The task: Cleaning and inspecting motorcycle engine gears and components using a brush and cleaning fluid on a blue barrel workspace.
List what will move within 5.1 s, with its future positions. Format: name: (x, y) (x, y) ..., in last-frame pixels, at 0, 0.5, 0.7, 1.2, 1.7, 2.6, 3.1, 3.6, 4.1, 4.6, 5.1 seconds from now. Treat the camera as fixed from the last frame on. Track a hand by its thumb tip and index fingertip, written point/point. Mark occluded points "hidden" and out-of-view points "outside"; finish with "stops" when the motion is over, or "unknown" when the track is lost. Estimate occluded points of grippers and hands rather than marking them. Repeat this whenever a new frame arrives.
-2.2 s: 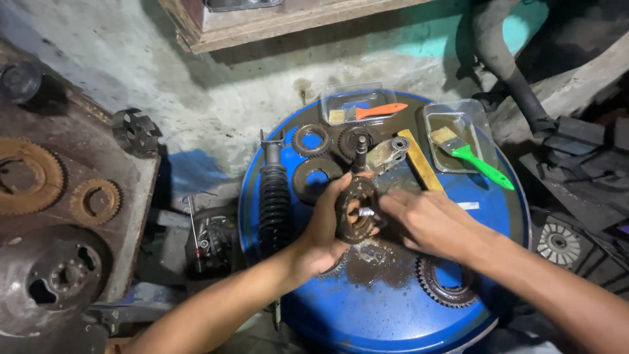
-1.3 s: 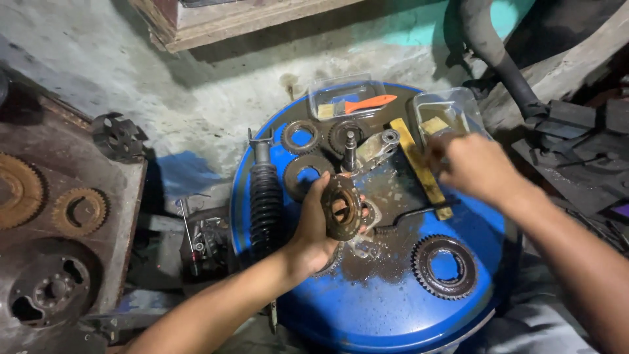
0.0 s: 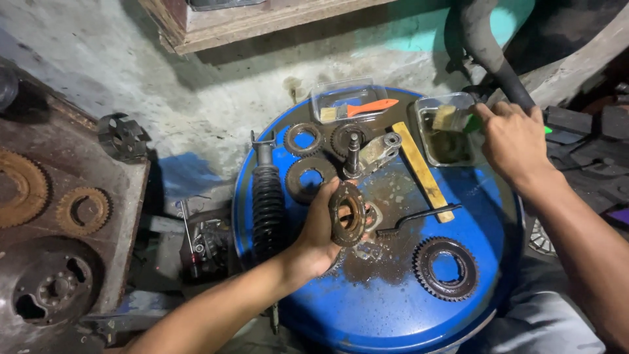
dark metal ring gear: (347, 214) (347, 215) (346, 215) (344, 204) (336, 197) (339, 197) (342, 191) (342, 186) (344, 181) (353, 188) (340, 181)
green-handled paintbrush: (476, 121) (481, 108) (481, 113) (437, 147) (384, 225) (397, 199) (387, 214) (390, 207) (399, 196) (393, 216) (474, 141)
left hand: (335, 178)/(359, 194) (333, 180)/(358, 185) (332, 180)/(357, 188) (326, 170)/(354, 174) (317, 169)/(349, 163) (345, 180)/(359, 158) (348, 180)/(358, 159) (350, 183)/(360, 157) (352, 184)/(359, 154) (363, 197)/(374, 167) (343, 176)/(354, 151)
right hand: (497, 136)/(481, 117) (505, 124)/(488, 101) (505, 130)/(488, 104) (453, 164)/(429, 135) (426, 242)/(376, 210) (441, 225)/(400, 184) (429, 235)/(390, 203) (432, 229)/(397, 197) (433, 217)/(399, 184) (408, 232)/(389, 200) (500, 163)/(494, 155)

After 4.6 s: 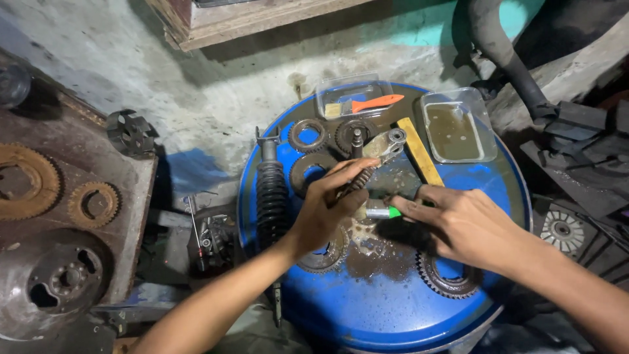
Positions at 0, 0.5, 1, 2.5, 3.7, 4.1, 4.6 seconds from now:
dark metal ring gear: (355, 183) (342, 176) (334, 181) (338, 200) (338, 197) (344, 203) (339, 194)
green-handled paintbrush: (395, 211) (481, 136) (483, 132) (394, 189) (390, 225) (406, 182) (388, 224)
left hand: (365, 192)/(377, 162) (345, 171)/(357, 146) (324, 155)/(346, 140) (336, 164)/(363, 167) (327, 163)/(356, 164) (342, 170)/(369, 171) (326, 161)/(356, 158)
right hand: (411, 228)/(393, 196) (508, 159)/(502, 151) (511, 158)/(502, 135) (412, 191)/(435, 193) (417, 229)/(393, 216) (447, 202)/(415, 170) (430, 240)/(398, 211)

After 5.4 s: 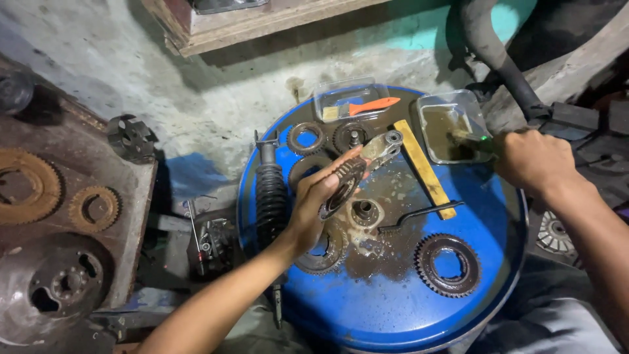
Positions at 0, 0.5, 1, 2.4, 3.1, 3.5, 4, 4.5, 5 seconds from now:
dark metal ring gear: (342, 188) (337, 189) (338, 194) (338, 191) (331, 184) (331, 181) (329, 185) (324, 180) (341, 192)
green-handled paintbrush: (486, 144) (413, 172) (387, 210) (382, 201) (474, 135) (471, 145) stops
black wire brush: (418, 211) (418, 211) (418, 211) (418, 211) (418, 211) (418, 211) (409, 216) (408, 202) (396, 182)
left hand: (336, 176)/(358, 148) (312, 162)/(345, 155) (328, 168)/(358, 157) (333, 165)/(358, 159) (306, 153)/(348, 147) (305, 153)/(350, 147) (299, 154)/(348, 146) (295, 153)/(337, 146) (317, 161)/(355, 157)
right hand: (508, 162)/(506, 158) (433, 189)/(416, 172) (432, 240)/(398, 197) (427, 228)/(393, 187) (491, 165)/(491, 153) (431, 189)/(422, 190) (429, 224)/(424, 214) (428, 227)/(423, 215) (409, 183)/(396, 178)

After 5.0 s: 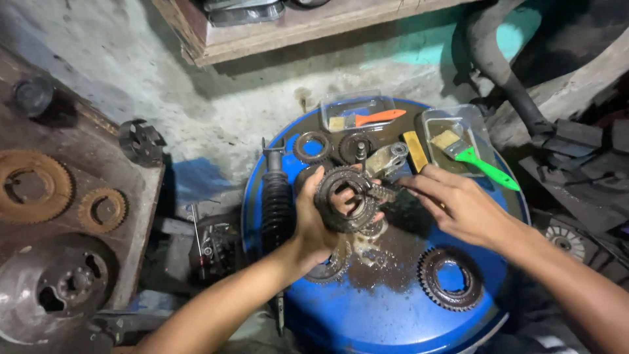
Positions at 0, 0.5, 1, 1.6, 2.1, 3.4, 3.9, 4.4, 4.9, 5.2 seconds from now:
dark metal ring gear: (346, 200) (360, 216) (365, 225) (365, 225) (365, 222) (365, 223) (370, 222) (364, 217) (368, 217) (366, 224)
black wire brush: (403, 191) (389, 206) (390, 201) (394, 196) (395, 185) (406, 194) (400, 186) (397, 197) (403, 199) (415, 203)
left hand: (324, 169)/(361, 166) (343, 182)/(373, 180) (353, 187)/(383, 192) (345, 189)/(382, 189) (345, 191)/(375, 186) (354, 190)/(382, 172) (354, 194)/(376, 174) (348, 190)/(370, 166) (355, 195)/(372, 168) (357, 198)/(381, 176)
right hand: (413, 193)/(401, 187) (390, 214)/(395, 210) (394, 216)/(404, 220) (394, 206)/(406, 213) (397, 191)/(411, 207) (384, 211)/(404, 225) (404, 190)/(413, 202) (395, 189)/(412, 207) (399, 194)/(416, 218) (387, 215)/(401, 232)

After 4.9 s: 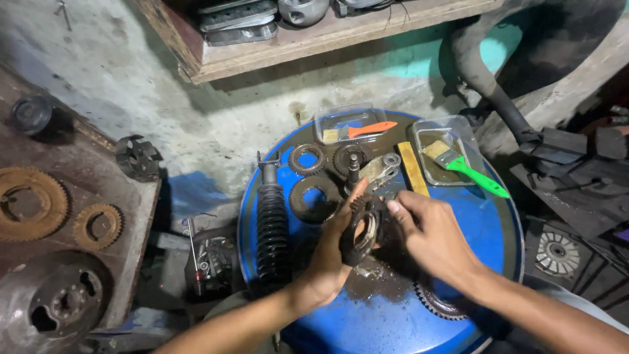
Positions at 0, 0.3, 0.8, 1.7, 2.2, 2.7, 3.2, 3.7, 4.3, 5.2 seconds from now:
dark metal ring gear: (361, 229) (359, 236) (350, 226) (348, 223) (356, 229) (353, 226) (350, 238) (344, 231) (343, 228) (345, 221)
black wire brush: (393, 210) (404, 215) (392, 212) (390, 221) (384, 220) (367, 244) (368, 214) (362, 236) (365, 231) (368, 198)
left hand: (347, 208)/(364, 181) (349, 211)/(372, 188) (333, 206)/(355, 177) (333, 202)/(356, 175) (340, 207)/(366, 185) (337, 207)/(362, 188) (331, 207)/(354, 186) (326, 204)/(348, 184) (330, 199)/(348, 183) (322, 195)/(339, 175)
right hand: (390, 206)/(408, 229) (379, 227)/(393, 243) (392, 211)/(395, 233) (385, 216)/(386, 238) (386, 215)/(385, 233) (364, 247)/(373, 253) (367, 218)/(377, 232) (368, 241)/(358, 248) (365, 257)/(364, 252) (370, 196)/(377, 212)

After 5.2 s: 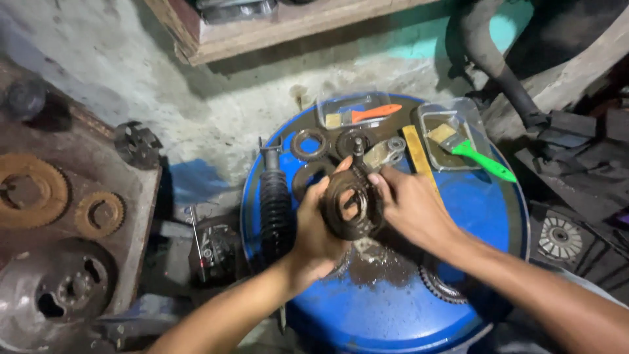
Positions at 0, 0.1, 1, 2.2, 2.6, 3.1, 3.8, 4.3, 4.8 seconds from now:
dark metal ring gear: (350, 205) (346, 201) (366, 216) (358, 229) (371, 251) (364, 248) (369, 259) (370, 252) (361, 232)
black wire brush: (374, 181) (376, 180) (397, 173) (403, 216) (410, 215) (405, 223) (408, 220) (419, 209) hidden
left hand: (326, 177)/(343, 158) (321, 177)/(340, 158) (327, 177)/(362, 165) (349, 187)/(376, 189) (368, 202)/(387, 221) (371, 202)/(385, 226) (379, 205)/(393, 230) (376, 203)/(388, 225) (355, 190)/(378, 193)
right hand: (375, 179)/(382, 194) (378, 176)/(378, 196) (381, 193)/(391, 178) (365, 237)/(385, 247) (365, 244)/(389, 245) (362, 257)/(389, 258) (361, 248)/(385, 251) (369, 229)/(382, 236) (362, 239)/(377, 249)

